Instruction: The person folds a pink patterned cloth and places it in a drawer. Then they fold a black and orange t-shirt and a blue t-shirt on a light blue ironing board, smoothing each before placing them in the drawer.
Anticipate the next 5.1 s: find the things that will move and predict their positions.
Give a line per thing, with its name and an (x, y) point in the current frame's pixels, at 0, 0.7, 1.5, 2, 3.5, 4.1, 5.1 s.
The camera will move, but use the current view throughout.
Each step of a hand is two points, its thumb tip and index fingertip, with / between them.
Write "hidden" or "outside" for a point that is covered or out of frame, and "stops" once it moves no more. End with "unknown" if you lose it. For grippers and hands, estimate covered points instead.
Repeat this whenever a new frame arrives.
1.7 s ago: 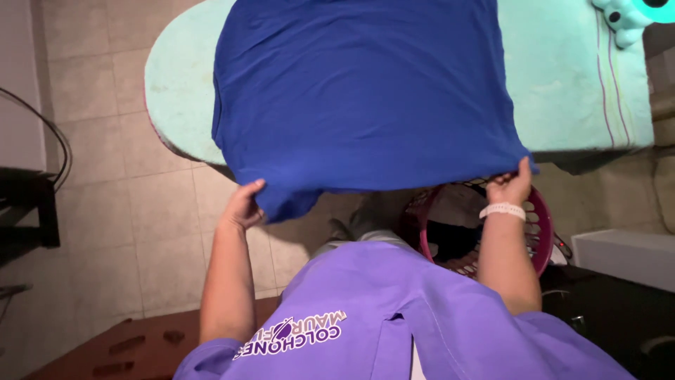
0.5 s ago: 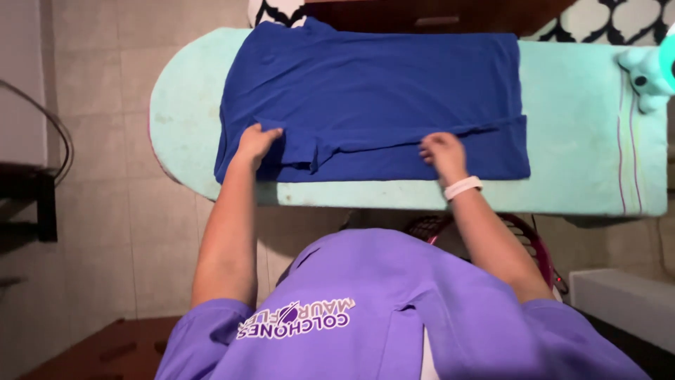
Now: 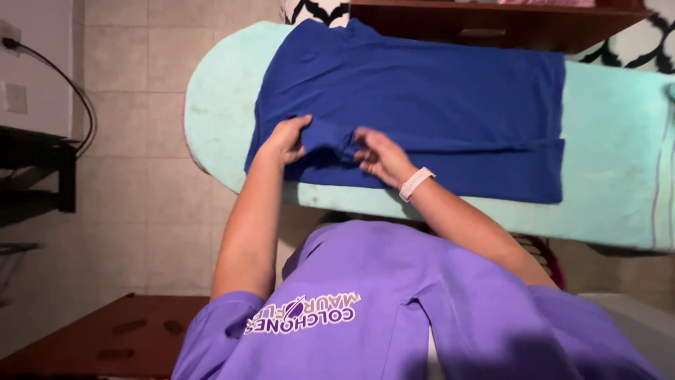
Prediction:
left hand: (313, 120)/(311, 127) (312, 107)/(308, 106) (340, 169)/(345, 138) (383, 187)/(395, 162) (417, 189)/(421, 156) (428, 180)/(435, 150) (427, 180)/(435, 149)
right hand: (366, 140)/(359, 135) (366, 128)/(357, 116) (380, 172)/(395, 144) (503, 176)/(521, 167) (546, 180)/(558, 177) (470, 162)/(485, 136) (447, 169)/(468, 138)

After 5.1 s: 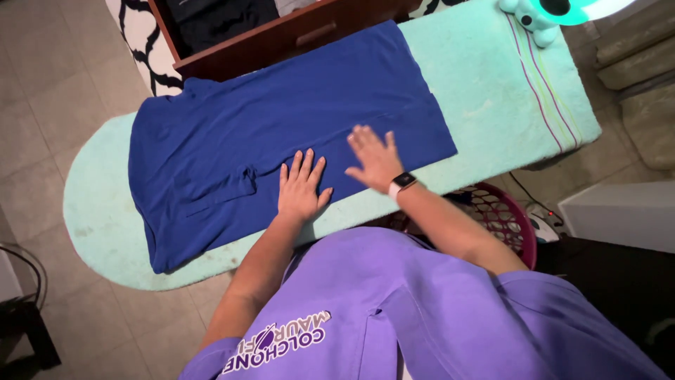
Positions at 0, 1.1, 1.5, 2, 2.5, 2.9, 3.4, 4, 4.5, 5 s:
left hand: (331, 191)/(323, 160) (315, 216)/(296, 189) (260, 215)/(261, 213) (179, 244)/(172, 243) (209, 237)/(196, 224) (224, 229)/(228, 216) (212, 244)/(222, 231) (277, 213)/(280, 194) (303, 209)/(292, 179) (292, 191)/(288, 174)
right hand: (344, 172)/(348, 136) (317, 210)/(298, 193) (310, 210)/(306, 200) (296, 223)/(295, 209) (296, 223)/(286, 212) (361, 166)/(346, 161) (421, 147)/(414, 151) (406, 147)/(407, 139) (353, 172)/(354, 141) (363, 145)/(367, 122)

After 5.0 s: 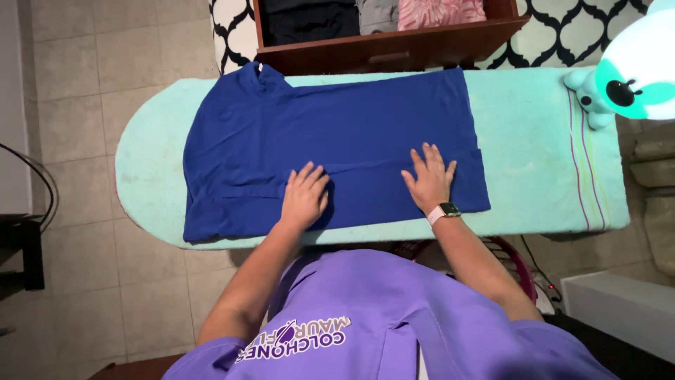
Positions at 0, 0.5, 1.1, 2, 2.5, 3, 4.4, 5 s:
blue t-shirt: (333, 154) (333, 154) (343, 156) (336, 172) (338, 184) (338, 181) (347, 182) (335, 185)
left hand: (326, 194)/(327, 177) (254, 115)/(242, 101) (249, 97)/(241, 97) (212, 153)/(217, 143) (240, 191)/(233, 184) (248, 191)/(242, 186) (196, 164)/(191, 164) (333, 171)/(337, 151)
right hand: (403, 171)/(413, 151) (400, 130)/(399, 118) (409, 101)/(410, 92) (469, 146)/(471, 137) (444, 175)/(448, 167) (295, 168)/(297, 159) (293, 176)/(293, 158) (339, 169)/(344, 150)

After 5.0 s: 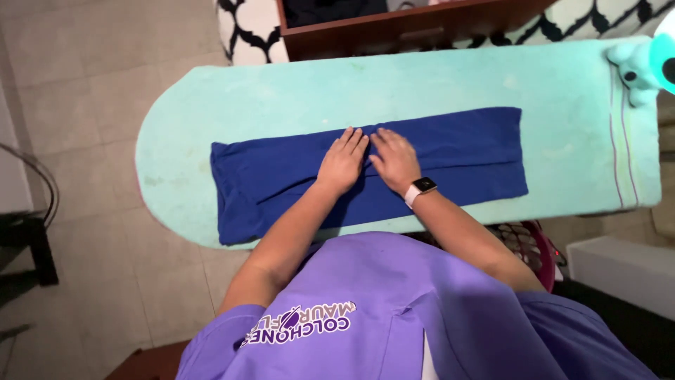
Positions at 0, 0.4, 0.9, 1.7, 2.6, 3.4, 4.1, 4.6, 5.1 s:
left hand: (361, 157)/(365, 136) (370, 173)/(369, 143) (380, 174)/(384, 161) (381, 174)/(379, 174) (384, 177)/(382, 170) (375, 157)/(362, 126) stops
right hand: (369, 155)/(372, 135) (426, 155)/(434, 132) (457, 158)/(461, 150) (442, 174)/(445, 161) (516, 163)/(511, 158) (485, 119)/(510, 106) (507, 106)/(520, 109) (408, 133)/(419, 108) (436, 134)/(457, 106)

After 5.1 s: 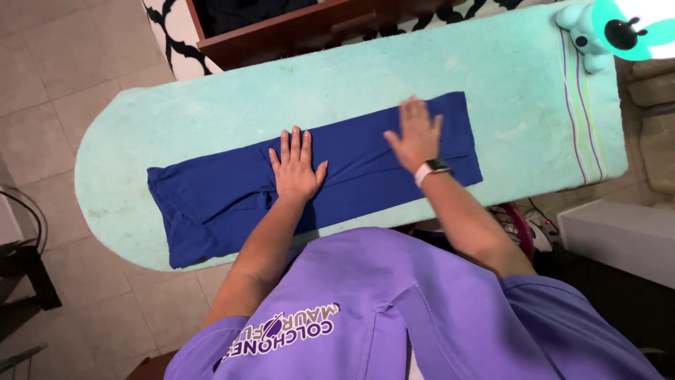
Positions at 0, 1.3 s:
left hand: (325, 164)/(307, 133) (359, 183)/(362, 159)
right hand: (384, 133)/(402, 102) (374, 173)/(382, 161)

